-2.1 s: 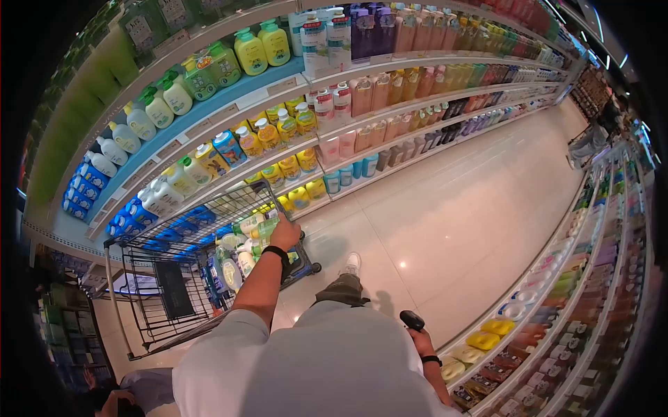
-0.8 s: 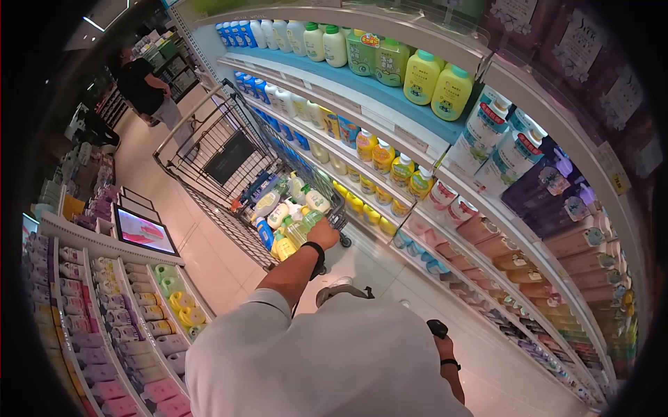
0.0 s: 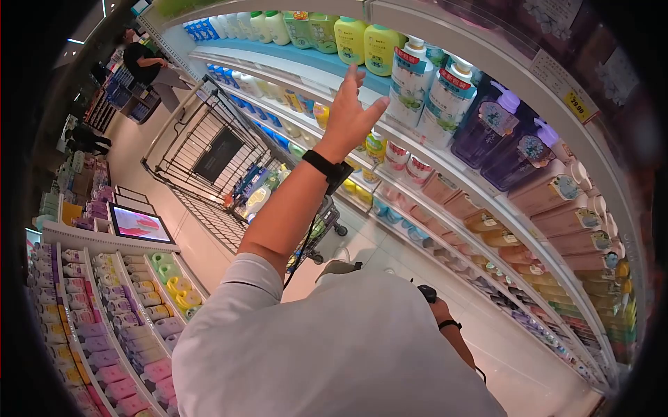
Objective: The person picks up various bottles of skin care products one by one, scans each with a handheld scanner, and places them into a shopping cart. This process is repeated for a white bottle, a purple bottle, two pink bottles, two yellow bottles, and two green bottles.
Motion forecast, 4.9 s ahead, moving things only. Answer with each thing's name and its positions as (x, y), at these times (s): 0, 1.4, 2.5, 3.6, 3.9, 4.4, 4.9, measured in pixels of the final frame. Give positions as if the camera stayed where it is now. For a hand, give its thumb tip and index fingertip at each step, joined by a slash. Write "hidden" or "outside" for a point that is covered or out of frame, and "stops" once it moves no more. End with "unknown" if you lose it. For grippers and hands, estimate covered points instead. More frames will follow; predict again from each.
black handheld barcode scanner: (427, 294) (432, 258) (392, 248) (413, 272) (420, 271) (455, 300) (459, 311)
white pump bottle with teal label: (409, 85) (306, 177) (312, 228) (254, 218) (248, 222) stops
white pump bottle with teal label: (448, 103) (448, 103) (448, 103) (448, 103) (448, 103) (449, 98) (436, 95)
left hand: (387, 102)/(352, 66) (278, 161)/(310, 153) (298, 212)/(315, 211) (267, 223)/(252, 225) (269, 191)/(263, 189) (456, 129)/(422, 78) (453, 110)/(408, 72)
right hand: (422, 304)/(426, 302) (430, 272)/(433, 269) (395, 268)/(394, 257) (410, 282)/(413, 282) (416, 284)/(420, 282) (449, 307)/(452, 307) (452, 319)/(454, 319)

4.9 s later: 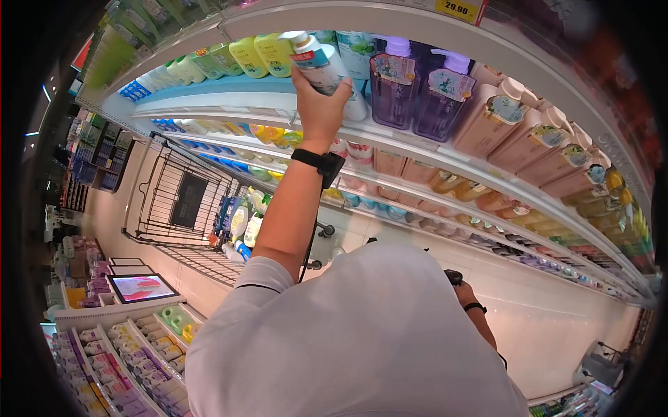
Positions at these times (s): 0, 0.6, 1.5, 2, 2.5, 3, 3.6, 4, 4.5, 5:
black handheld barcode scanner: (453, 277) (410, 219) (315, 225) (337, 218) (379, 240) (394, 250) (409, 260) (424, 266) (443, 282) (453, 275)
white pump bottle with teal label: (326, 75) (255, 181) (275, 226) (253, 247) (238, 250) (241, 250) (244, 258) stops
purple pump bottle: (392, 85) (392, 85) (392, 85) (392, 85) (392, 85) (392, 85) (392, 85) (392, 85) (395, 85) (376, 90)
left hand: (349, 82)/(296, 65) (224, 169)/(254, 148) (257, 211)/(281, 201) (242, 233)/(248, 231) (252, 250)/(234, 255) (256, 251)/(242, 258) (283, 211)/(279, 203) (329, 139)/(314, 108) (407, 100)/(383, 68) (386, 117)/(370, 86)
right hand: (448, 287)/(451, 286) (413, 236)/(416, 230) (331, 243)/(319, 226) (346, 232)/(346, 226) (378, 253)/(383, 248) (403, 273)/(408, 271) (408, 272)/(412, 270) (421, 277)/(425, 278) (438, 290)/(441, 291) (448, 286)/(450, 285)

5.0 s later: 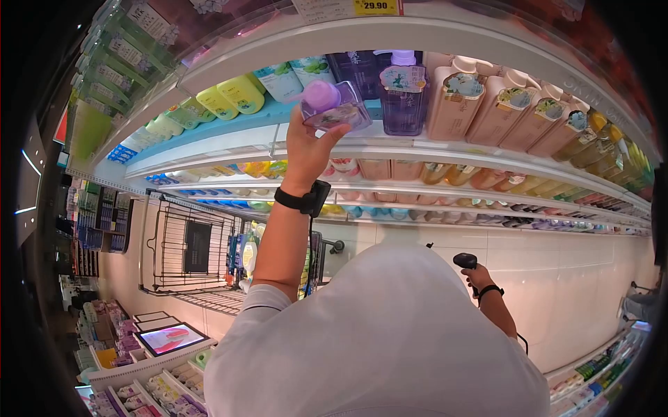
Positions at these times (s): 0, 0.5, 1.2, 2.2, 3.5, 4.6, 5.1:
black handheld barcode scanner: (466, 261) (434, 228) (351, 245) (334, 245) (321, 235) (400, 263) (426, 278)
purple pump bottle: (334, 106) (247, 207) (272, 240) (258, 239) (232, 258) (290, 239) (282, 236)
left hand: (349, 129)/(328, 103) (209, 211)/(243, 177) (242, 237)/(273, 209) (221, 245)/(250, 209) (203, 261)/(225, 232) (292, 238)/(288, 245) (271, 233)/(274, 232)
right hand: (463, 273)/(465, 271) (435, 240)/(438, 237) (369, 268)/(353, 245) (351, 265)/(337, 247) (333, 251)/(330, 243) (399, 274)/(405, 272) (423, 289)/(429, 289)

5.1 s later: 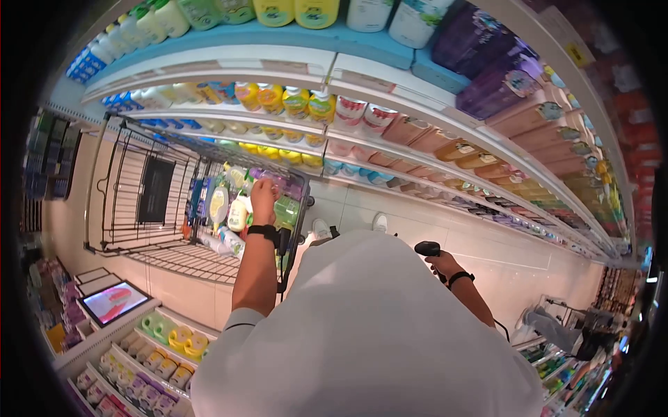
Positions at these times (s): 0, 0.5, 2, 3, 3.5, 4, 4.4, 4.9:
black handheld barcode scanner: (428, 249) (441, 226) (442, 190) (427, 214) (429, 206) (426, 205) (420, 203) (412, 197)
purple pump bottle: (499, 92) (499, 92) (335, 176) (347, 194) (356, 188) (353, 193) (336, 195) (253, 235)
left hand: (270, 180)/(272, 178) (463, 107)/(442, 75) (281, 175)/(331, 150) (306, 189)/(343, 153) (350, 205)/(341, 142) (347, 211)/(338, 146) (326, 207)/(323, 153) (235, 221)/(239, 219)
right hand: (426, 259)/(428, 260) (440, 237)/(441, 238) (444, 203)/(442, 201) (446, 238)/(432, 218) (443, 230)/(428, 212) (440, 230)/(426, 212) (433, 227)/(419, 209) (420, 212)/(418, 207)

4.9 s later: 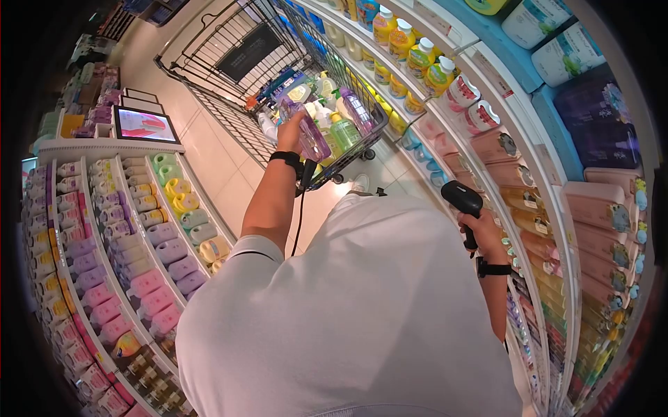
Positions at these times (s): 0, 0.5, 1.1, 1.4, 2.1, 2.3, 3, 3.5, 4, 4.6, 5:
black handheld barcode scanner: (462, 200) (455, 216) (449, 248) (450, 261) (449, 294) (453, 293) (502, 238) (497, 224) (482, 214) (470, 204) (458, 185)
purple pump bottle: (307, 133) (336, 126) (349, 118) stops
pink pump bottle: (598, 206) (598, 206) (598, 206) (598, 206) (602, 206) (604, 209) (512, 148) (459, 149) (451, 145) (432, 136) (352, 104)
left hand: (302, 111)/(306, 114) (339, 110)/(317, 118) (348, 120)/(343, 122) (450, 89)/(448, 80) (593, 211)/(598, 181) (592, 212)/(598, 187) (487, 103)/(513, 118) (411, 95)/(465, 114) (396, 97)/(438, 94) (388, 98)/(427, 93) (322, 74)/(346, 71)
right hand: (460, 217)/(461, 213) (451, 230)/(454, 230) (443, 257)/(442, 258) (442, 269)/(441, 271) (442, 298)/(440, 299) (446, 298)/(444, 298) (493, 254)/(493, 251) (492, 256)/(494, 225) (478, 246)/(480, 214) (467, 237)/(467, 210) (456, 217)/(455, 191)

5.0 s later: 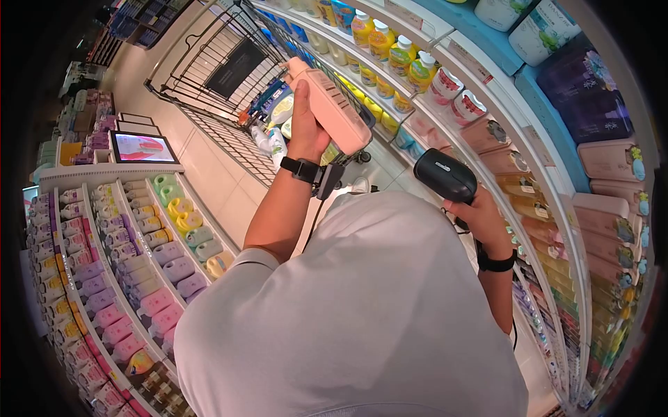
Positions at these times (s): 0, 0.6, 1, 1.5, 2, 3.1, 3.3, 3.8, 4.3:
black handheld barcode scanner: (446, 176) (451, 200) (450, 214) (462, 244) (463, 281) (520, 249) (534, 242) (534, 250) (525, 249)
pink pump bottle: (330, 108) (322, 138) (326, 139) hidden hidden (327, 134) stops
pink pump bottle: (603, 217) (603, 217) (603, 217) (603, 217) (605, 213) (542, 172) (498, 177) (478, 179) (490, 184)
left hand: (301, 83)/(325, 77) (318, 121)/(303, 131) (328, 120)/(325, 130) (417, 65)/(411, 47) (602, 225)/(618, 194) (548, 168)/(548, 143) (502, 145)/(528, 156) (473, 148)/(503, 150) (492, 181)/(501, 144)
right hand: (447, 209)/(444, 183) (447, 217)/(451, 215) (446, 226)/(449, 227) (455, 250)/(455, 251) (455, 285)/(453, 286) (513, 262)/(511, 260) (529, 260)/(527, 253) (529, 280)/(531, 251) (523, 277)/(523, 250)

